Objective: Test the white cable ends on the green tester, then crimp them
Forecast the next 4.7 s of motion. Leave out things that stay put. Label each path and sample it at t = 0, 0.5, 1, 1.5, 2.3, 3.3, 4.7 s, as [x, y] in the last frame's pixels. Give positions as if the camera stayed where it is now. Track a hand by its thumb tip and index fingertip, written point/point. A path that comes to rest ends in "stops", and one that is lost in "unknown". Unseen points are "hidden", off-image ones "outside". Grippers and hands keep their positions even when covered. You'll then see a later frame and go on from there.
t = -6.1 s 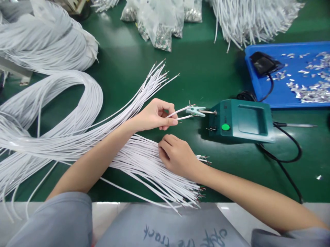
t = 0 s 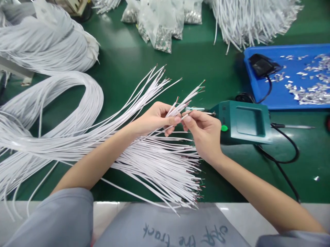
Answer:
pale green tester clip: [194, 109] [194, 109] hidden hidden hidden hidden [186, 114]
left hand: [190, 121]/[177, 125] [190, 118]/[178, 120] [187, 113]/[176, 117] [190, 117]/[179, 122] [186, 122]/[177, 120] [189, 122]/[178, 124] [175, 119]/[177, 113]
right hand: [183, 116]/[182, 120] [188, 114]/[188, 119] [198, 106]/[189, 109] [189, 111]/[188, 110] [180, 112]/[180, 113] [184, 114]/[183, 117] [190, 117]/[196, 120]

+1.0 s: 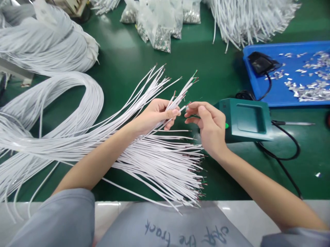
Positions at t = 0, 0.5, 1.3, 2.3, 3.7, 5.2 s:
small bunch of white cables: [174, 105] [176, 107] [177, 111] [173, 110] [172, 107] [176, 106]
left hand: [189, 110]/[177, 116] [191, 115]/[180, 120] [187, 119]/[178, 118] [190, 119]/[179, 122] [176, 118]/[178, 112] [182, 110]/[175, 121]
right hand: [199, 104]/[190, 107] [189, 109]/[189, 108] [181, 111]/[180, 111] [185, 112]/[184, 116] [191, 116]/[196, 118] [178, 110]/[178, 106]

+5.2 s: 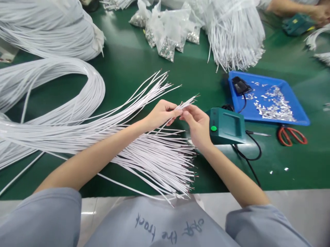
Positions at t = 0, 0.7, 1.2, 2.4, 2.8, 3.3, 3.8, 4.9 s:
small bunch of white cables: [179, 108] [177, 107] [175, 106] [172, 111] [173, 108] [177, 109] [173, 103] [172, 109]
left hand: [186, 112]/[177, 121] [191, 113]/[183, 114] [180, 111]/[177, 115] [175, 119]/[174, 122] [175, 118]/[175, 120] [183, 107]/[177, 116] [183, 105]/[177, 113] [173, 115]/[172, 120]
right hand: [181, 111]/[180, 108] [185, 111]/[185, 107] [193, 112]/[193, 113] [194, 111]/[190, 112] [181, 127]/[172, 125] [176, 127]/[171, 129] [184, 112]/[183, 113] [189, 118]/[193, 120]

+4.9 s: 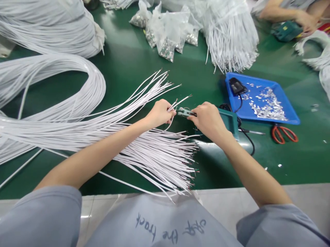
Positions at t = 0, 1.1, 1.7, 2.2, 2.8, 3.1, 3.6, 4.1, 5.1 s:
small bunch of white cables: [173, 107] [172, 108] [176, 107] [177, 108] [181, 111] [179, 110] [176, 110] [168, 122] hidden
pale green tester clip: [184, 113] [191, 108] stops
left hand: [174, 113]/[173, 118] [174, 113]/[173, 118] [182, 112]/[175, 117] [181, 103]/[180, 113] [190, 108]/[185, 110] [187, 107]/[184, 110] [183, 108]/[180, 111] [165, 121]/[168, 126] [153, 100]/[148, 100]
right hand: [189, 116]/[193, 119] [204, 103]/[197, 101] [185, 106]/[189, 97] [188, 107]/[191, 106] [196, 106]/[194, 108] [196, 104]/[194, 102] [172, 132]/[166, 137] [165, 132]/[157, 127] [157, 138]/[160, 142]

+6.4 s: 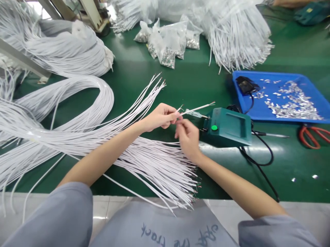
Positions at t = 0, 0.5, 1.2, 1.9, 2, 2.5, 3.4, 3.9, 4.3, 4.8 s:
small bunch of white cables: [178, 115] [172, 108] [174, 112] [170, 108] [164, 105] [171, 110] stops
pale green tester clip: [194, 114] [194, 114] [194, 114] hidden hidden hidden [192, 113] [181, 117] [179, 117] [176, 116]
left hand: [185, 117]/[178, 124] [180, 109]/[174, 115] [185, 114]/[176, 119] [181, 108]/[173, 113] [180, 108]/[173, 112] [178, 115]/[174, 118] [171, 116]/[170, 118] [172, 117]/[171, 119] [173, 118]/[171, 119] [171, 115]/[170, 117]
right hand: [177, 125]/[175, 128] [193, 111]/[189, 116] [190, 114]/[192, 108] [181, 114]/[184, 108] [181, 114]/[184, 108] [178, 115]/[182, 107] [197, 118]/[201, 117] [187, 120]/[192, 123] [184, 115]/[187, 117] [177, 121]/[171, 120]

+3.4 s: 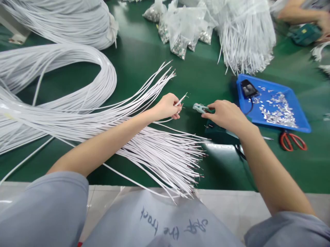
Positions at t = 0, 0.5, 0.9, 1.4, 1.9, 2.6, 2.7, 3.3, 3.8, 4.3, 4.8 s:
small bunch of white cables: [178, 103] [179, 104] [178, 105] [179, 103] [182, 99] [179, 95] [182, 98] [179, 98] [177, 99] [178, 102] [176, 103]
pale green tester clip: [200, 108] [189, 111] [187, 111] [191, 110] [191, 110] hidden hidden hidden [194, 110] [191, 110] [185, 109]
left hand: [180, 109]/[180, 110] [181, 110]/[181, 112] [182, 111]/[180, 112] [180, 108]/[180, 110] [184, 101]/[180, 108] [185, 97]/[182, 105] [187, 102]/[183, 109] [181, 104]/[179, 110] [177, 108]/[177, 110] [177, 110]/[178, 112] [177, 110]/[177, 113]
right hand: [204, 114]/[207, 114] [195, 115]/[198, 119] [194, 110]/[194, 112] [190, 115]/[182, 113] [174, 130]/[167, 131] [189, 101]/[189, 103] [190, 102]/[189, 103] [187, 102]/[186, 102] [195, 113]/[195, 110] [196, 116]/[198, 116] [190, 113]/[194, 116]

